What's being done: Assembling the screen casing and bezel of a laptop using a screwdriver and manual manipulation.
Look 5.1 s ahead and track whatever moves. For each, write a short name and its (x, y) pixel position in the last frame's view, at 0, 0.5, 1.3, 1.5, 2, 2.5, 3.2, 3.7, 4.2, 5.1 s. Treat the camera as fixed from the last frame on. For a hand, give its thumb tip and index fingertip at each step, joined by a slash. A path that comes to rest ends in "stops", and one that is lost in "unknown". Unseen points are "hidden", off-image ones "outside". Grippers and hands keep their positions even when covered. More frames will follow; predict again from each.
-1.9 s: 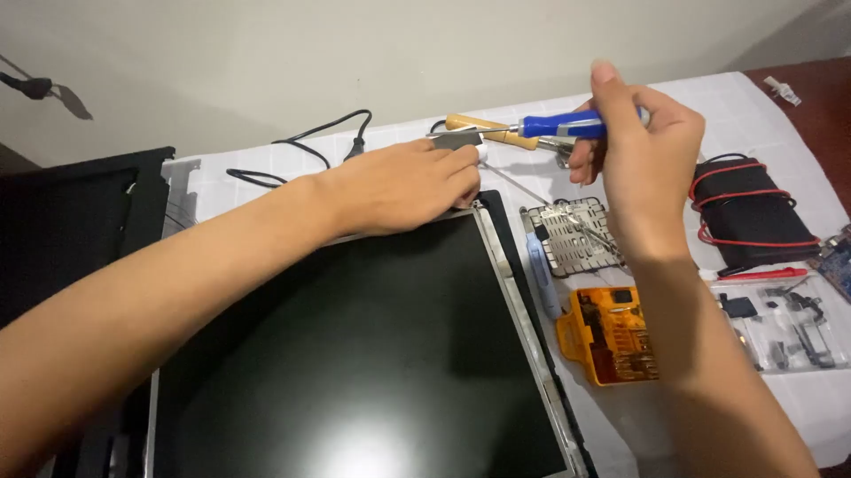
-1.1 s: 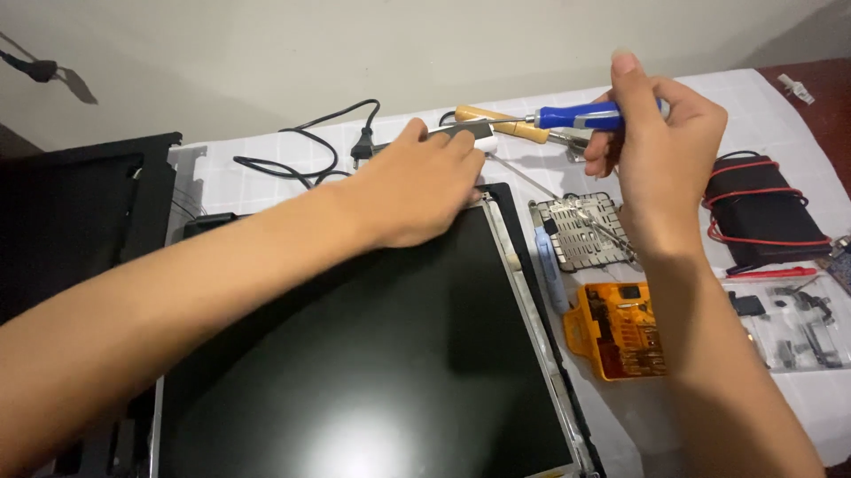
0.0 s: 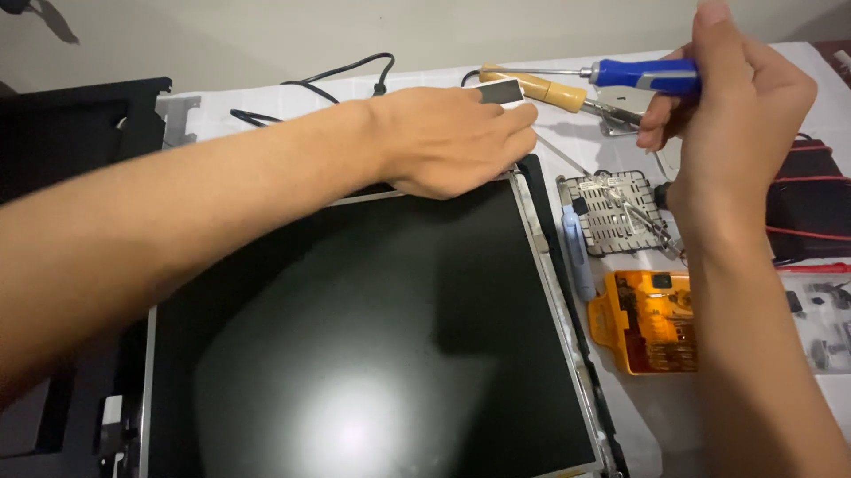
blue and grey screwdriver: (622, 74) (620, 74) (617, 78) (616, 77) (634, 67) (618, 115) (635, 83) (646, 102) (604, 112) (591, 82)
left hand: (489, 149)/(489, 152) (518, 163)/(494, 155) (498, 142)/(488, 148) (503, 148)/(490, 147) (491, 133)/(485, 146) (531, 148)/(534, 133) (480, 168)/(473, 150) (488, 165)/(484, 172) (487, 157)/(491, 163) (484, 159)/(509, 157)
right hand: (705, 10)/(672, 80) (704, 5)/(671, 71) (701, 4)/(669, 75) (702, 3)/(670, 74) outside/(684, 66) (652, 43)/(674, 79) (663, 35)/outside (686, 52)/(699, 24) (633, 75)/(653, 55) (542, 97)/(603, 21)

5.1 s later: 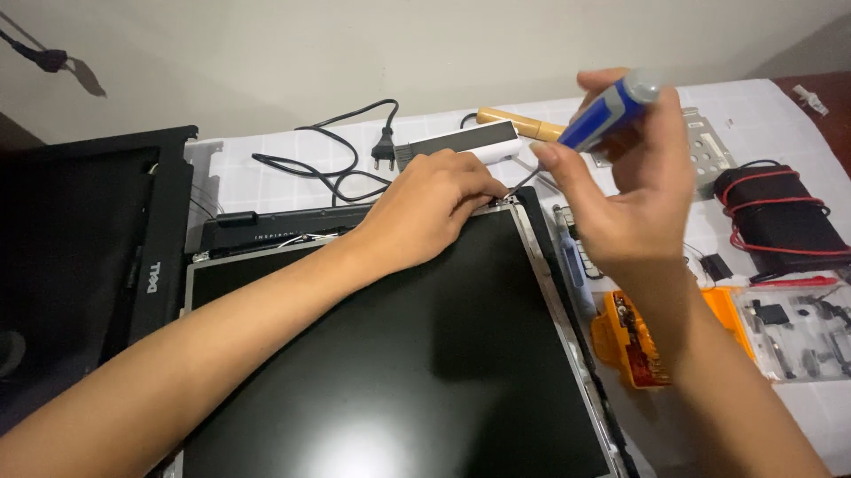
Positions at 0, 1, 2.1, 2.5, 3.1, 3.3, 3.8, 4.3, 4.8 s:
blue and grey screwdriver: (577, 134) (587, 142) (580, 154) (589, 156) (597, 149) (595, 151) (589, 154) (591, 149) (583, 143)
left hand: (485, 197)/(508, 194) (474, 192)/(496, 203) stops
right hand: (537, 146)/(584, 86) (562, 131)/(652, 5) (590, 131)/(628, 86) (612, 119)/(650, 80) (632, 103)/(669, 82) (626, 108)/(659, 84) (620, 111)/(655, 86) (618, 106)/(658, 67) (589, 118)/(633, 39)

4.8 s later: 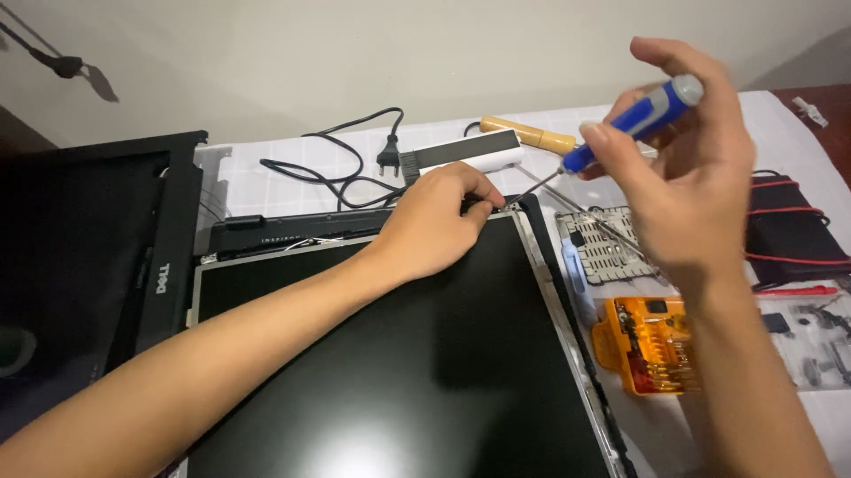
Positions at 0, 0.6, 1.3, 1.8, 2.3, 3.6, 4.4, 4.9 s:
blue and grey screwdriver: (588, 151) (587, 149) (597, 158) (602, 161) (581, 153) (596, 152) (719, 164) (681, 109)
left hand: (483, 204)/(499, 210) (481, 203)/(500, 208) (482, 203)/(500, 208) (483, 199)/(506, 201) (525, 206)/(529, 204) (516, 295)/(471, 196) (517, 270)/(454, 210) (517, 254)/(449, 211)
right hand: (594, 127)/(636, 52) (602, 119)/(645, 67) (636, 126)/(658, 92) (623, 126)/(675, 101) (590, 146)/(657, 60) (572, 159)/(624, 115) (672, 178)/(670, 165) (626, 64)/(625, 158)

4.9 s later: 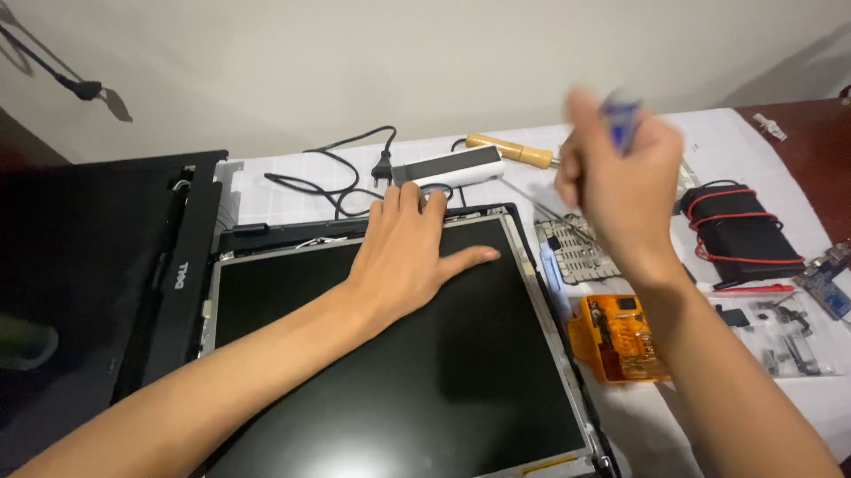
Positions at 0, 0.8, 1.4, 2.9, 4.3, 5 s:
blue and grey screwdriver: (617, 126) (534, 187) (518, 202) (513, 202) (510, 205) (584, 119)
right hand: (572, 90)/(576, 167) (498, 215)/(503, 209) (510, 215)/(498, 204) (514, 209)/(503, 203) (507, 212)/(503, 208) (578, 47)/(557, 110)

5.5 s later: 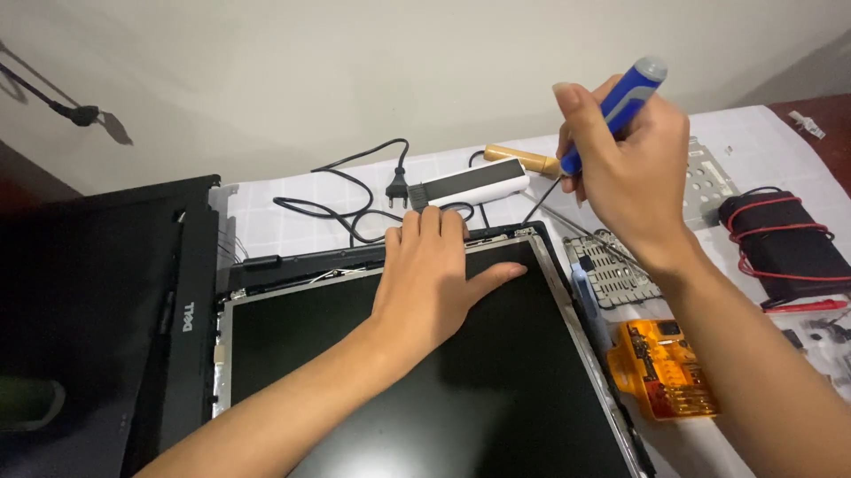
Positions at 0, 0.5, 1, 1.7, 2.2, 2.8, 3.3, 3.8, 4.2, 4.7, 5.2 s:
blue and grey screwdriver: (588, 142) (580, 145) (565, 127) (566, 127) (553, 126) (581, 129) (559, 131) (562, 130) (546, 127) (537, 132) (529, 138)
left hand: (519, 266)/(456, 242) (522, 271)/(458, 247) (556, 206)/(536, 218) (547, 214)/(537, 206) (539, 210)/(536, 196) (542, 208)/(546, 193) (547, 211)/(533, 202) (543, 209)/(541, 198) (541, 203)/(537, 199) (547, 207)/(533, 209) (554, 213)/(524, 214)
right hand: (564, 83)/(575, 135) (551, 102)/(578, 105) (532, 129)/(534, 112) (535, 166)/(562, 109) (524, 181)/(543, 105) (563, 167)/(547, 109) (549, 167)/(543, 114) (556, 162)/(541, 120) (549, 234)/(535, 215) (530, 255)/(533, 232) (532, 253)/(533, 236)

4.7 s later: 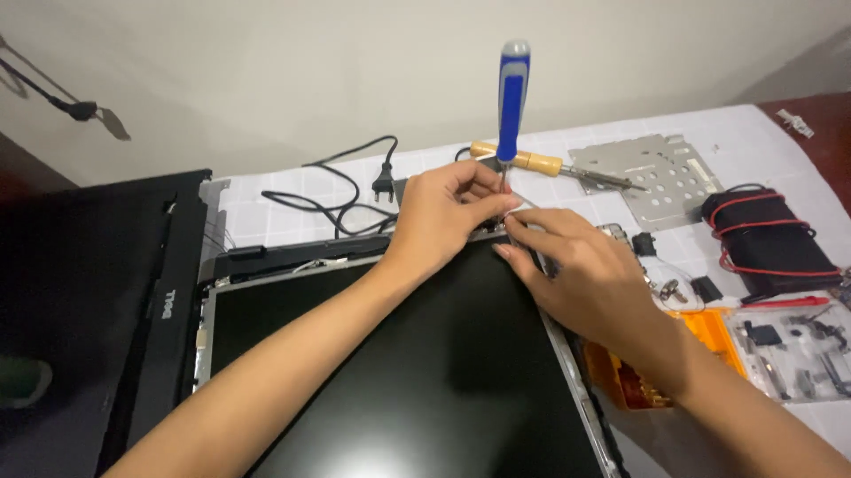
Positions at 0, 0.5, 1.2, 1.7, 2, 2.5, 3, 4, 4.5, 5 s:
blue and grey screwdriver: (509, 126) (502, 131) (502, 132) (496, 132) (506, 125) (537, 121) (596, 265) (600, 276) stops
left hand: (520, 200)/(506, 201) (527, 206)/(497, 206) (514, 196)/(497, 209) (518, 195)/(514, 198) (517, 193)/(515, 200) (493, 186)/(509, 188) (515, 240)/(517, 230) (499, 217)/(498, 208) (493, 214)/(494, 226) (497, 219)/(488, 225)
right hand: (504, 247)/(508, 225) (506, 245)/(509, 229) (506, 248)/(507, 224) (506, 248)/(508, 223) (506, 248)/(508, 223) (501, 253)/(508, 226) (562, 233)/(507, 228) (563, 246)/(507, 230) stops

